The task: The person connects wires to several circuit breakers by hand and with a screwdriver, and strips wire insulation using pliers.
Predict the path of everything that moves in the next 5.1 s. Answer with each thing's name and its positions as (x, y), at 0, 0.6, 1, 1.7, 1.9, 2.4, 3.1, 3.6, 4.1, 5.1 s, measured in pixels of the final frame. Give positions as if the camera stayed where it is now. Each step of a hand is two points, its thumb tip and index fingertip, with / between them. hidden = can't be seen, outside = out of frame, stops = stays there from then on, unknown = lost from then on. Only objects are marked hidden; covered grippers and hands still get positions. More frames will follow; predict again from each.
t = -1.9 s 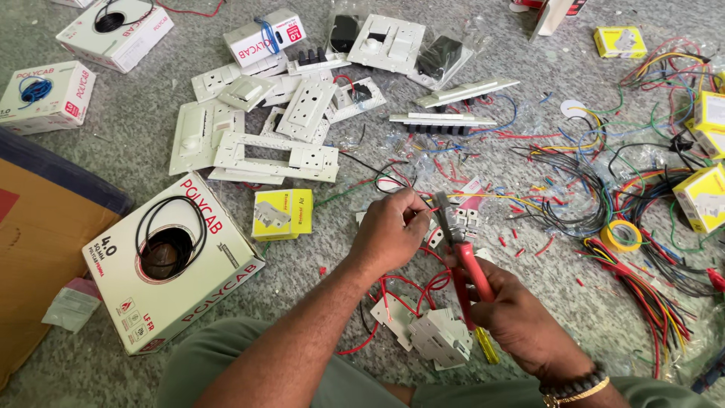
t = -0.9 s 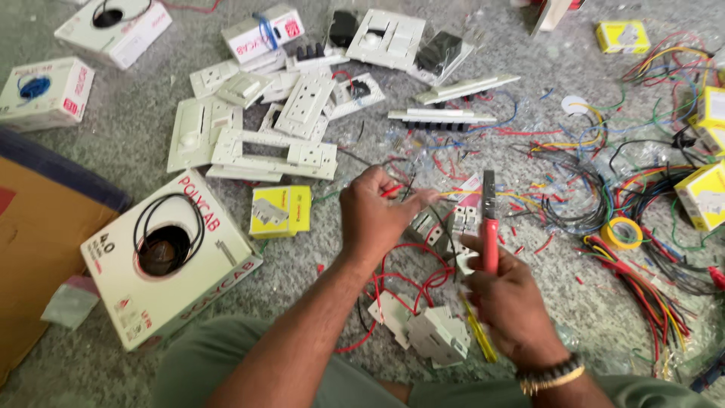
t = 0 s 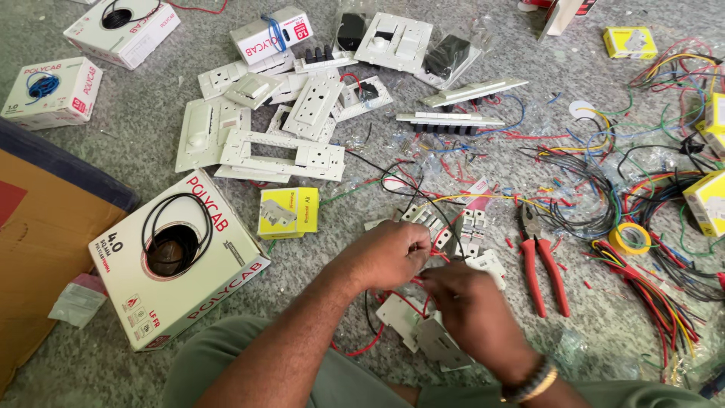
red wire: (433, 255) (434, 270) (443, 271) (443, 264) (443, 265) (439, 270) (441, 262) (441, 254) (447, 251) (458, 252)
left hand: (422, 255)/(420, 256) (421, 270)/(423, 274) (438, 276)/(437, 262) (438, 264)/(439, 264) (440, 271)/(432, 268) (437, 270)/(433, 269) (438, 268)/(433, 264) (439, 258)/(431, 263) (446, 256)/(433, 255) (456, 257)/(447, 264)
right hand: (429, 288)/(425, 280) (449, 272)/(451, 269) (453, 269)/(459, 273) (446, 274)/(449, 257) (451, 267)/(449, 273) (447, 276)/(447, 273) (450, 264)/(453, 278) (450, 261)/(450, 256) (458, 251)/(457, 259) (480, 244)/(469, 247)

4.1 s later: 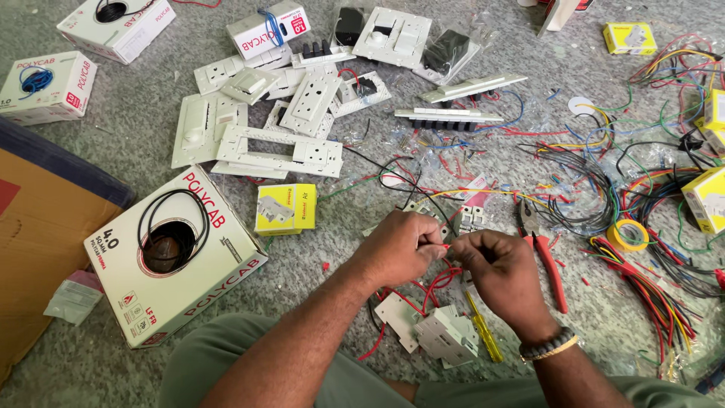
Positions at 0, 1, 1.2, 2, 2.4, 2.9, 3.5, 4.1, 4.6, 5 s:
yellow screwdriver: (485, 333) (485, 333) (485, 333) (485, 333) (485, 333) (474, 318) (477, 323) (512, 227) (501, 225) (496, 226)
white circuit breaker: (466, 220) (466, 220) (466, 220) (467, 223) (450, 232) (418, 214) (424, 217) (427, 223) (433, 232) (434, 235)
red wire: (445, 247) (456, 248) (459, 246) (434, 212) (417, 210) (386, 204) (394, 202) (400, 206) (408, 216) (410, 218)
left hand: (444, 252)/(432, 251) (454, 253)/(445, 260) (456, 253)/(446, 261) (433, 218)/(424, 217) (429, 210)/(432, 232) (402, 203)/(412, 203) (413, 198)/(431, 189) (411, 207)/(423, 204) (417, 215)/(424, 213) (420, 216)/(426, 214)
right hand: (456, 247)/(455, 255) (478, 240)/(467, 243) (473, 239)/(464, 243) (466, 244)/(473, 211) (467, 238)/(459, 209) (484, 341)/(497, 314) (497, 341)/(498, 330) (535, 215)/(528, 204) (507, 213)/(517, 184) (514, 218)/(522, 177)

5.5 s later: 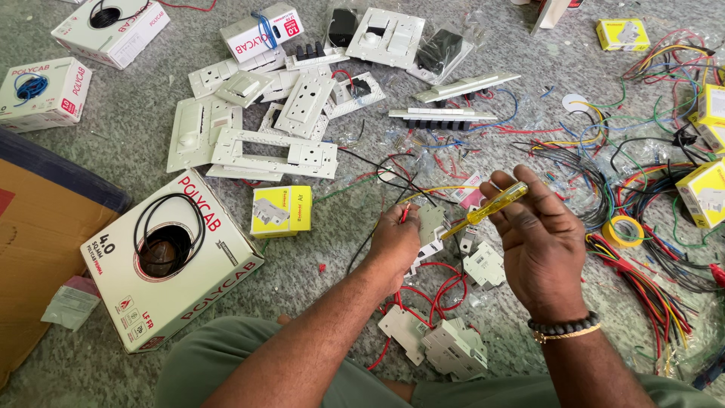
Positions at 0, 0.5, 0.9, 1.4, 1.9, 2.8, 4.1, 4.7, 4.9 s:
yellow screwdriver: (485, 211) (486, 211) (483, 211) (489, 217) (487, 215) (487, 213) (519, 249) (513, 231) (504, 230)
white circuit breaker: (429, 230) (431, 230) (431, 230) (432, 230) (431, 230) (430, 231) (484, 210) (479, 205) (471, 201)
red wire: (404, 213) (405, 214) (405, 213) (406, 213) (405, 213) (405, 214) (460, 235) (448, 222) (443, 224)
left hand: (415, 213)/(421, 211) (415, 212)/(422, 211) (416, 214)/(422, 211) (415, 214)/(420, 210) (417, 215)/(422, 211) (416, 215)/(423, 212) (452, 230)/(445, 233) (442, 223)/(429, 219) (438, 218)/(431, 219)
right hand: (517, 210)/(518, 179) (513, 208)/(520, 173) (503, 208)/(506, 206) (504, 204)/(511, 170) (507, 206)/(513, 174) (511, 214)/(519, 174) (497, 211)/(505, 203) (485, 212)/(501, 198) (477, 217)/(492, 195)

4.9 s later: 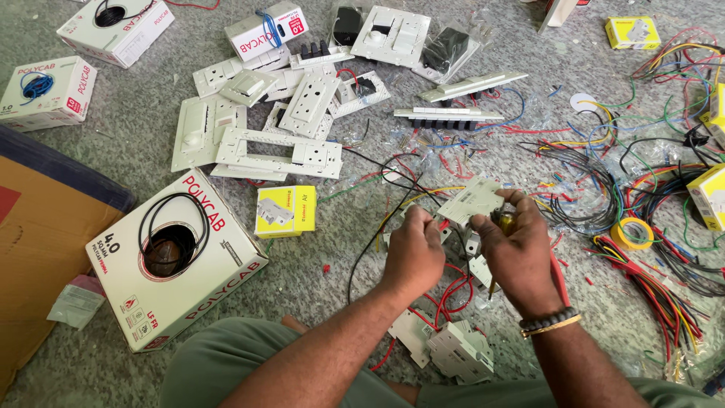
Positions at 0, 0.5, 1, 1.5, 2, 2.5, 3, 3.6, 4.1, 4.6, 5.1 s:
yellow screwdriver: (504, 232) (497, 240) (498, 209) (485, 205) (485, 205) (483, 213) (454, 240) stops
white circuit breaker: (471, 203) (456, 200) (445, 201) (432, 200) (431, 202) (430, 205) (439, 199) (442, 198) (448, 199) stops
red wire: (443, 226) (430, 234) (423, 231) (417, 229) (415, 229) (416, 233) (401, 277) stops
left hand: (438, 219)/(431, 221) (430, 206)/(442, 215) (421, 209)/(430, 217) (413, 211)/(425, 216) (414, 213)/(426, 218) (413, 211)/(424, 218) (417, 202)/(420, 205) (419, 200)/(423, 201) (425, 201)/(428, 199) (426, 197)/(432, 196) (427, 196)/(436, 197)
right hand: (477, 219)/(492, 197) (475, 216)/(485, 187) (513, 203)/(535, 190) (502, 202)/(515, 178) (517, 202)/(522, 177) (502, 200)/(512, 208) (461, 239)/(469, 260) (460, 246)/(463, 255) (466, 238)/(468, 269) (463, 243)/(457, 268) (463, 241)/(457, 272)

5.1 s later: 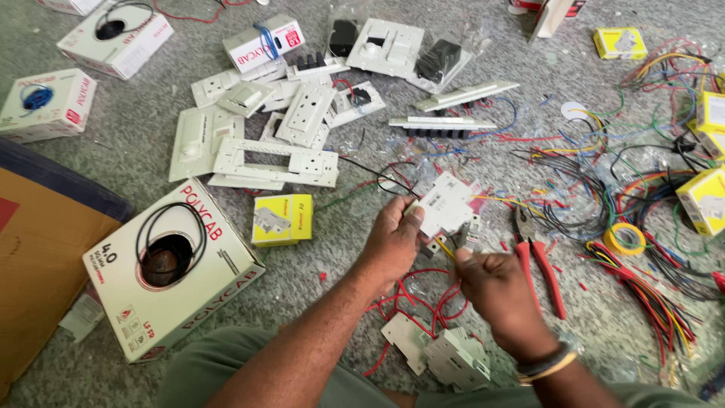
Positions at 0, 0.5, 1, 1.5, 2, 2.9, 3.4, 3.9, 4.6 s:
yellow screwdriver: (447, 252) (460, 254) (456, 261) (461, 271) (434, 282) (439, 262) (442, 261) (497, 352) (497, 352)
white circuit breaker: (445, 205) (438, 205) (440, 209) (437, 219) (425, 224) (438, 202) (439, 204) (408, 180) (324, 167)
red wire: (400, 288) (393, 292) (398, 302) (393, 265) (387, 295) (397, 287) (401, 281) (393, 251) (371, 234)
white circuit breaker: hidden hidden hidden (404, 270) (404, 270) (404, 270) (404, 270) (404, 270) (410, 285)
left hand: (422, 207)/(431, 208) (414, 209)/(419, 203) (416, 213)/(415, 210) (433, 216)/(428, 221) (449, 254)/(440, 240) (466, 240)/(454, 211) (464, 239)/(459, 212) (430, 192)/(428, 187) (343, 155)/(344, 162)
right hand: (459, 251)/(453, 283) (456, 262)/(466, 251) (452, 265)/(463, 261) (454, 276)/(459, 268) (441, 291)/(441, 281) (465, 266)/(453, 282) (466, 266)/(475, 300) (414, 284)/(414, 240) (405, 288)/(401, 246)

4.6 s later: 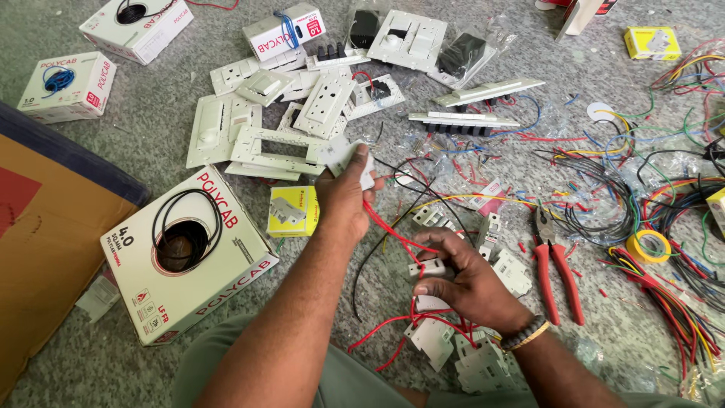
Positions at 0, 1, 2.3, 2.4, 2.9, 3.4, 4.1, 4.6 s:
red-handled pliers: (549, 253) (549, 253) (524, 239) (491, 240) (465, 242) (473, 244) (565, 253) (565, 253)
white circuit breaker: (343, 160) (361, 182) hidden hidden hidden hidden hidden hidden
red wire: (387, 229) (393, 236) (420, 196) (426, 197) (428, 204) (428, 208) (436, 240) (441, 246)
white circuit breaker: (431, 283) (437, 281) (446, 286) stops
left hand: (363, 148)/(363, 156) (377, 193)/(342, 167) (417, 199)/(414, 204) (419, 202)/(416, 206) (437, 210)/(430, 213) (462, 228)/(427, 216) (446, 249)/(445, 252) (448, 256)/(443, 253)
right hand: (421, 286)/(419, 243) (427, 268)/(422, 262) (515, 276)/(511, 266) (491, 285)/(478, 257) (476, 307)/(446, 256) (473, 297)/(454, 271) (477, 273)/(480, 238) (468, 266)/(466, 263)

